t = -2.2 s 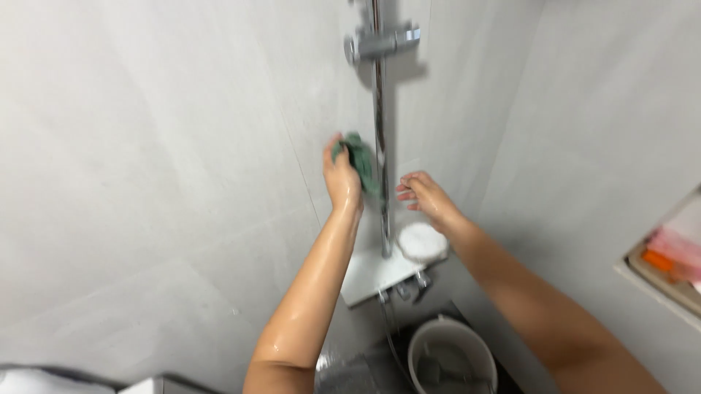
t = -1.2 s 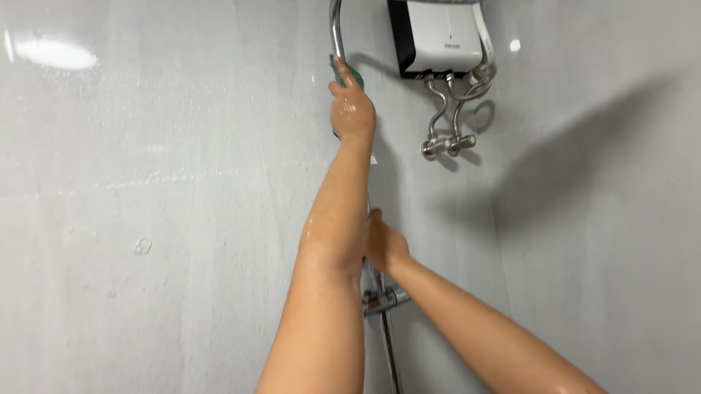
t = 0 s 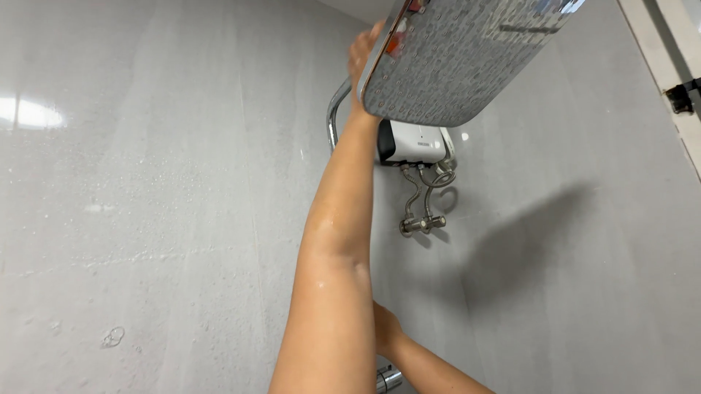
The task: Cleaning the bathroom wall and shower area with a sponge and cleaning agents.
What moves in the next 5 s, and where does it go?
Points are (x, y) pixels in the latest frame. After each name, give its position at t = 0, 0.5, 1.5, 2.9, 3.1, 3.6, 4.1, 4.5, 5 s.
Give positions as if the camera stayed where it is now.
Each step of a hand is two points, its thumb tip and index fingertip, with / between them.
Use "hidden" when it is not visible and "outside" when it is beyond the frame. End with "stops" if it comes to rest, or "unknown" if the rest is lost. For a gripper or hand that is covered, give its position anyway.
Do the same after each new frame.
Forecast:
green scouring pad: (352, 141) (355, 124) (379, 333) outside outside outside outside outside outside
left hand: (407, 56)/(387, 22) (356, 141)/(341, 114) (364, 338)/(370, 316) outside outside outside outside outside outside
right hand: (364, 304)/(377, 294) (370, 316)/(383, 301) outside/(419, 361) outside outside outside outside outside outside

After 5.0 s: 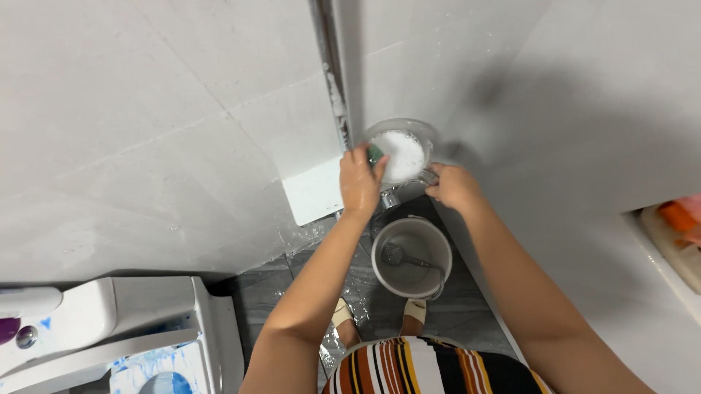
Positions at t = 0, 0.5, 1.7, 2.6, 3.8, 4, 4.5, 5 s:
green scouring pad: (373, 155) (385, 177) (218, 163) (161, 224) (278, 168) (353, 196) (360, 184) (369, 190)
clear jug of soapy water: (399, 153) (391, 183) (344, 181) stops
left hand: (385, 158)/(368, 146) (384, 179)/(385, 167) (228, 176)/(236, 160) (190, 222)/(166, 216) (294, 174)/(283, 159) (350, 210)/(360, 201) (359, 196)/(368, 187) (370, 202)/(377, 191)
right hand: (431, 191)/(429, 172) (433, 217)/(435, 204) (254, 246)/(256, 229) (264, 243)/(262, 235) (346, 211)/(348, 198) (363, 218)/(364, 207) (373, 227)/(375, 221) (372, 237)/(374, 232)

